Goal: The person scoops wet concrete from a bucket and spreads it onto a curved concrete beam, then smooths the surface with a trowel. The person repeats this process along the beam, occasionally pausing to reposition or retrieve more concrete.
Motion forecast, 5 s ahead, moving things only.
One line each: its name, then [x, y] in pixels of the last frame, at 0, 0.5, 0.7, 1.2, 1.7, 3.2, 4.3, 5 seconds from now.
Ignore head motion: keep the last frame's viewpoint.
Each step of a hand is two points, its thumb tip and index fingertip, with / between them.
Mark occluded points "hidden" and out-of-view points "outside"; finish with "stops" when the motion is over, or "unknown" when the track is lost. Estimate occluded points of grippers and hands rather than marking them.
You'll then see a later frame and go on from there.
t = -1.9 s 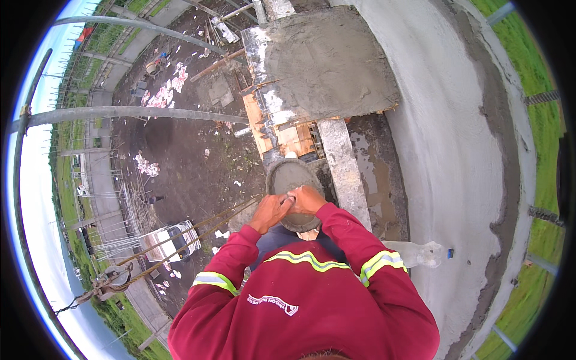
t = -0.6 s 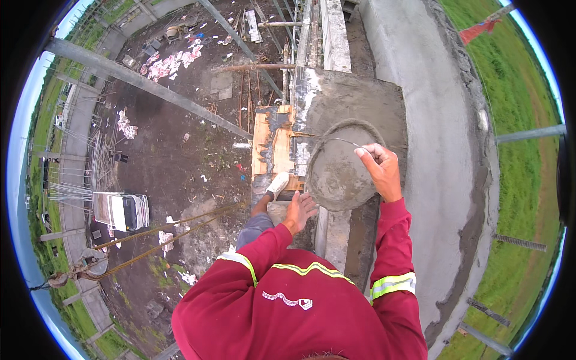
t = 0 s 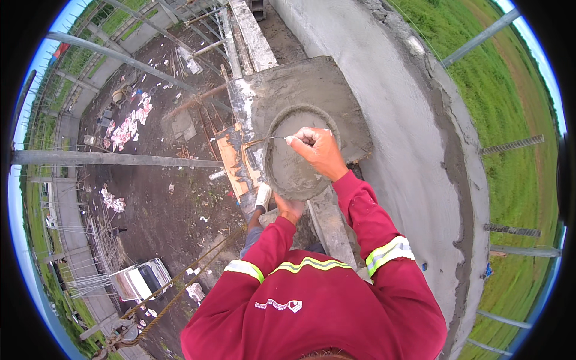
cement-caked bucket with wire handle: [301, 153] [293, 148] [282, 143] [270, 124] [273, 117] [322, 62] [314, 79] [314, 75]
left hand: [275, 181]/[288, 171] [270, 176]/[285, 176] [259, 171]/[269, 170] [247, 134]/[246, 136] [243, 124]/[242, 122] [310, 30]/[290, 24] [308, 44]/[290, 37] [301, 39]/[292, 35]
right hand: [291, 141]/[298, 147] [279, 113]/[288, 119] [280, 102]/[284, 107] [278, 89]/[287, 83] [297, 74]/[302, 75] [373, 66]/[370, 66] [356, 84]/[354, 86] [361, 77]/[358, 78]

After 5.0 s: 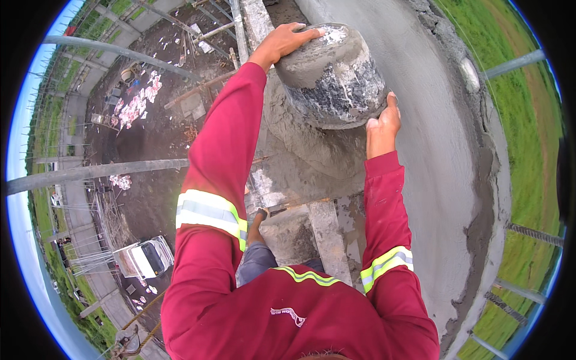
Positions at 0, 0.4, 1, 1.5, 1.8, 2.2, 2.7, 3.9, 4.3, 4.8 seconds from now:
cement-caked bucket with wire handle: [331, 77] [321, 139] [353, 254] [284, 265] [283, 251] [288, 252] stops
left hand: [318, 37]/[306, 29] [238, 131]/[246, 119] [362, 267]/[342, 273] [286, 276]/[276, 285] [287, 266]/[280, 267] [300, 277]/[293, 266] [284, 331]/[279, 328] [338, 341]/[340, 337] outside outside
right hand: [390, 91]/[385, 91] [449, 118]/[427, 125] [416, 253]/[420, 238] [334, 261]/[347, 253] [336, 260]/[348, 254] [343, 254]/[357, 247] [346, 242]/[365, 235] outside outside [294, 320]/[297, 311]

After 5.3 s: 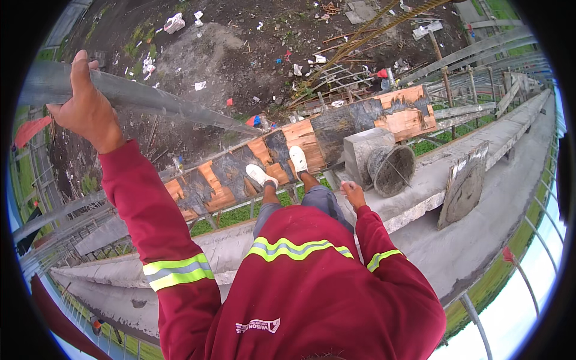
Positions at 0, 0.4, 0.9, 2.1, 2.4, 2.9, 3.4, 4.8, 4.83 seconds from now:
left hand: [84, 54]/[74, 59] [86, 51]/[71, 60] [90, 51]/[77, 62] [86, 45]/[71, 58] [82, 46]/[71, 55] [81, 45]/[69, 55] [129, 55]/[106, 55] [217, 257]/[220, 272] [217, 257]/[220, 272]
right hand: [342, 182]/[341, 185] [339, 167]/[337, 170] [375, 107]/[374, 102] [362, 4]/outside [363, 6]/outside [370, 8]/outside [117, 19]/outside [199, 129]/[211, 114] [193, 138]/[205, 124]

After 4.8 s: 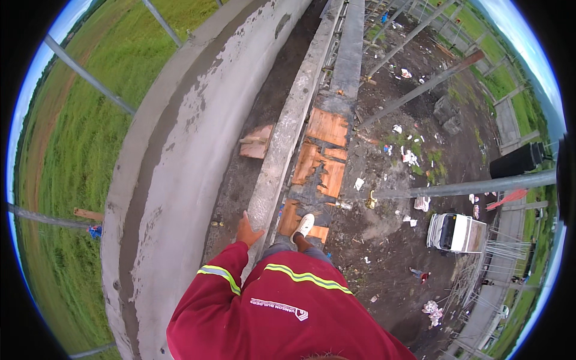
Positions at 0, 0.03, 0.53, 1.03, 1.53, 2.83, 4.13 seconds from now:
pointed metal trowel: [216, 236] [216, 236] [216, 236] [231, 222] [223, 212] [242, 182] [268, 101]
rectangular wooden float: [257, 142] [257, 142] [257, 142] [257, 142] [257, 142] [362, 85] [341, 68]
left hand: [264, 231]/[243, 210] [264, 232]/[244, 211] [259, 223]/[245, 214] [230, 229]/[228, 222] [233, 240]/[227, 239] [253, 213]/[240, 217] [284, 147]/[275, 149]
right hand: [361, 303]/[359, 308] [360, 297]/[358, 301] [367, 195]/[368, 193] [289, 175]/[291, 167] [269, 155]/[272, 146] [373, 90]/[366, 90] [347, 66]/[347, 69]

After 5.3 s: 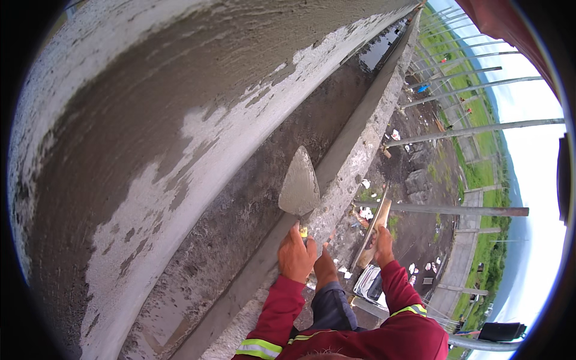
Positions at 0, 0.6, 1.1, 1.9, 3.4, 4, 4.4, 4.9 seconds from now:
pointed metal trowel: [300, 187] [280, 193] [268, 200] [272, 198] [258, 210] [267, 202] [262, 195] [267, 195]
rectangular wooden float: [373, 229] [435, 105] [420, 34] [419, 23] [369, 20] [291, 61] [230, 176] [416, 13]
left hand: [310, 238]/[296, 223] [292, 234]/[276, 226] [283, 234]/[269, 234] [287, 232]/[273, 232] [281, 238]/[265, 240] [288, 229]/[274, 230] [285, 231]/[268, 227] [287, 226]/[271, 226]
right hand: [381, 225]/[377, 230] [441, 111]/[436, 111] [427, 25]/[427, 26] [428, 15]/[423, 13] [379, 21]/[371, 21] [316, 57]/[295, 64] [254, 186]/[241, 185] [429, 5]/outside

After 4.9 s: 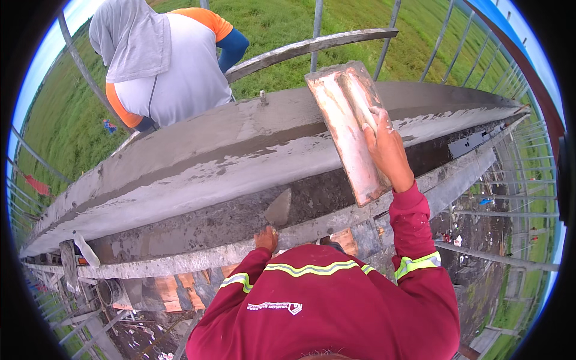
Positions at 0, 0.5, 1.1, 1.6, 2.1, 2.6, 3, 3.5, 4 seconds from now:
pointed metal trowel: [279, 210] [280, 209] [276, 210] [271, 214] [270, 214] [276, 211] [278, 216] [267, 238] [274, 230]
rectangular wooden float: [351, 131] [307, 139] [348, 121] [440, 119] [418, 113] [349, 122] [411, 160] [407, 265] [429, 233]
left hand: [278, 234]/[270, 229] [279, 233]/[271, 228] [275, 235]/[267, 229] [269, 237]/[262, 231] [267, 236]/[258, 230] [274, 236]/[266, 231] [275, 241]/[266, 235] [276, 251]/[266, 247] [274, 251]/[266, 247]
right hand: [367, 124]/[374, 115] [317, 120]/[326, 109] [361, 105]/[367, 97] [447, 109]/[453, 108] [427, 104]/[430, 103] [360, 106]/[366, 97] [421, 168]/[424, 167] [417, 261]/[420, 267] [438, 229]/[434, 239]

